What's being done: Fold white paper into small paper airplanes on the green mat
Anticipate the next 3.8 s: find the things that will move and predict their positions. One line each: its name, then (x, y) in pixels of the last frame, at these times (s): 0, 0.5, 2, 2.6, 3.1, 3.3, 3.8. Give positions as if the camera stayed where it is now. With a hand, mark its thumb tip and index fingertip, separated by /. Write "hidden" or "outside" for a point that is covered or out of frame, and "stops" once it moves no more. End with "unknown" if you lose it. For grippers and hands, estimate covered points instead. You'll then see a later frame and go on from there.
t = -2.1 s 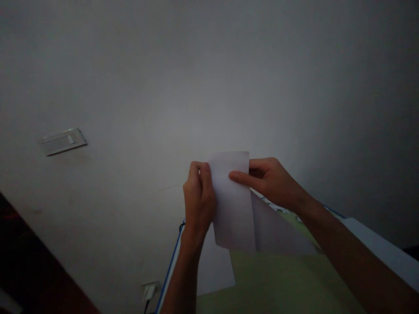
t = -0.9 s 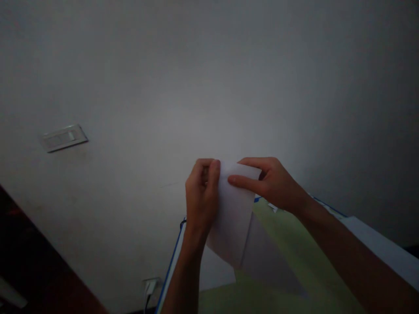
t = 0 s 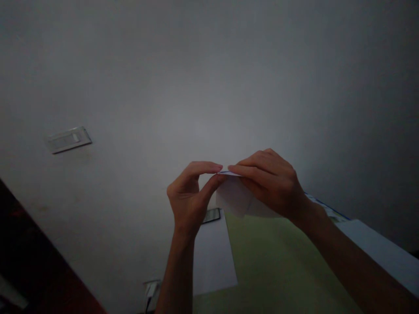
folded white paper: (239, 196) (237, 211) (250, 219) (258, 207) (270, 189) (276, 183) (277, 172)
left hand: (225, 176)/(220, 172) (229, 175)/(226, 176) (238, 182)/(237, 191) (242, 189)/(240, 196) (242, 193)/(240, 200) (239, 192)/(238, 198) (223, 186)/(223, 188)
right hand: (239, 178)/(228, 173) (232, 182)/(229, 180) (240, 168)/(240, 172) (260, 150)/(261, 151) (282, 136)/(285, 136) (297, 132)/(301, 130) (312, 126)/(317, 128)

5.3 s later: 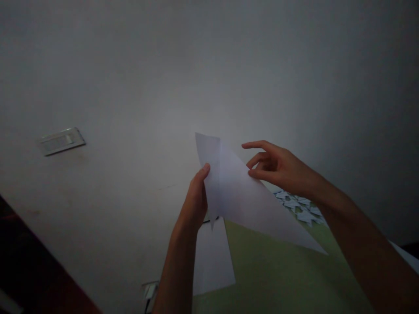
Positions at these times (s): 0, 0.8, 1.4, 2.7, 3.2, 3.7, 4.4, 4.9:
folded white paper: (241, 194) (243, 195) (252, 180) (270, 268) (272, 267) (273, 269) (266, 260) (265, 264)
left hand: (210, 162)/(227, 168) (220, 169)/(216, 162) (237, 190)/(238, 186) outside/(266, 294) outside/(273, 293) outside/(280, 312) outside/(267, 308) outside/(268, 310)
right hand: (249, 174)/(240, 149) (246, 171)/(242, 146) (252, 184)/(246, 176) outside/(293, 285) outside/(287, 295) outside/(282, 311) (274, 308)/(273, 313) outside

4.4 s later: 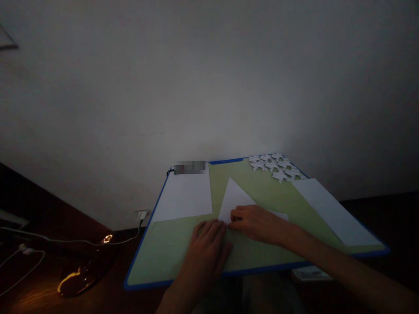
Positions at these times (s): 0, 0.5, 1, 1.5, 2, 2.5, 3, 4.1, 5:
folded white paper: (237, 201) (236, 203) (236, 202) (236, 205) (237, 210) (239, 211) (243, 212) (260, 221) (245, 205)
left hand: (228, 244)/(230, 228) (230, 242)/(231, 229) (228, 242)/(230, 228) (227, 242)/(229, 228) (227, 243)/(229, 228) (227, 242)/(229, 227) (228, 241)/(230, 226) (230, 238)/(231, 221) (263, 237)/(269, 231)
right hand: (235, 228)/(234, 231) (238, 233)/(239, 234) (237, 230)/(237, 231) (242, 234)/(242, 235) (251, 234)/(250, 237) (261, 240)/(259, 241) (277, 241)/(272, 244) (308, 240)/(284, 231) (290, 230)/(274, 225)

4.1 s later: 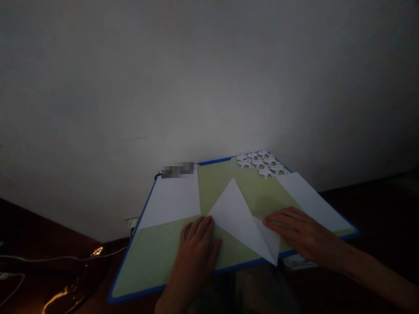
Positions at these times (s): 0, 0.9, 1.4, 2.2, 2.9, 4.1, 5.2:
folded white paper: (242, 220) (229, 205) (232, 200) (236, 205) (233, 214) (230, 217) (229, 231)
left hand: (215, 240)/(216, 223) (245, 235)/(251, 228) (256, 228)/(258, 225) (246, 239)/(247, 235) (223, 252)/(225, 247) (211, 243)/(217, 237) (207, 211)/(214, 209)
right hand: (285, 233)/(264, 228) (271, 225)/(256, 222) (277, 228)/(263, 222) (279, 228)/(263, 221) (276, 231)/(261, 223) (274, 230)/(261, 218) (252, 203)/(248, 204)

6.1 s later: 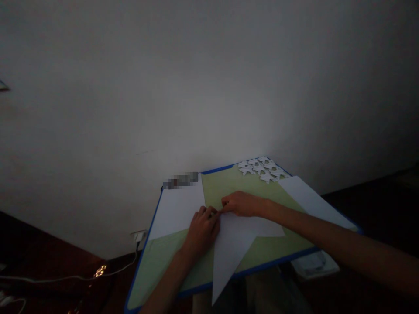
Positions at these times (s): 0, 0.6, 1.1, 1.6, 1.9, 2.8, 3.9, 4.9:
folded white paper: (236, 237) (237, 236) (238, 238) (237, 239) (237, 239) (235, 240) (243, 243) (221, 217)
left hand: (217, 221)/(223, 215) (217, 221)/(222, 215) (218, 222)/(223, 215) (218, 223)/(223, 214) (217, 222)/(223, 215) (214, 217)/(218, 210) (220, 240)/(222, 239) (211, 195)/(213, 196)
right hand: (228, 210)/(221, 215) (242, 210)/(236, 215) (253, 213)/(247, 218) (270, 214)/(262, 219) (281, 213)/(271, 220) (270, 253)/(255, 220) (245, 219)/(242, 211) (215, 194)/(215, 196)

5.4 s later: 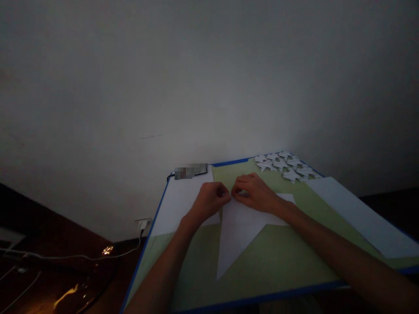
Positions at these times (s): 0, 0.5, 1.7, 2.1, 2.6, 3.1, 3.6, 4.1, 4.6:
folded white paper: (241, 224) (245, 220) (230, 208) (224, 204) (229, 196) (232, 221) (232, 231) (243, 228) (251, 215)
left hand: (227, 197)/(229, 198) (228, 189)/(227, 190) (217, 181)/(216, 184) (210, 179)/(208, 181) (211, 178)/(209, 179) (226, 189)/(226, 190) (234, 197)/(236, 198) (230, 200)/(229, 201) (224, 199)/(221, 201)
right hand: (234, 196)/(233, 198) (239, 188)/(239, 191) (250, 187)/(250, 189) (261, 186)/(260, 187) (255, 171)/(250, 166) (246, 182)/(245, 184) (238, 195)/(238, 196) (245, 187)/(247, 190) (257, 177)/(257, 179)

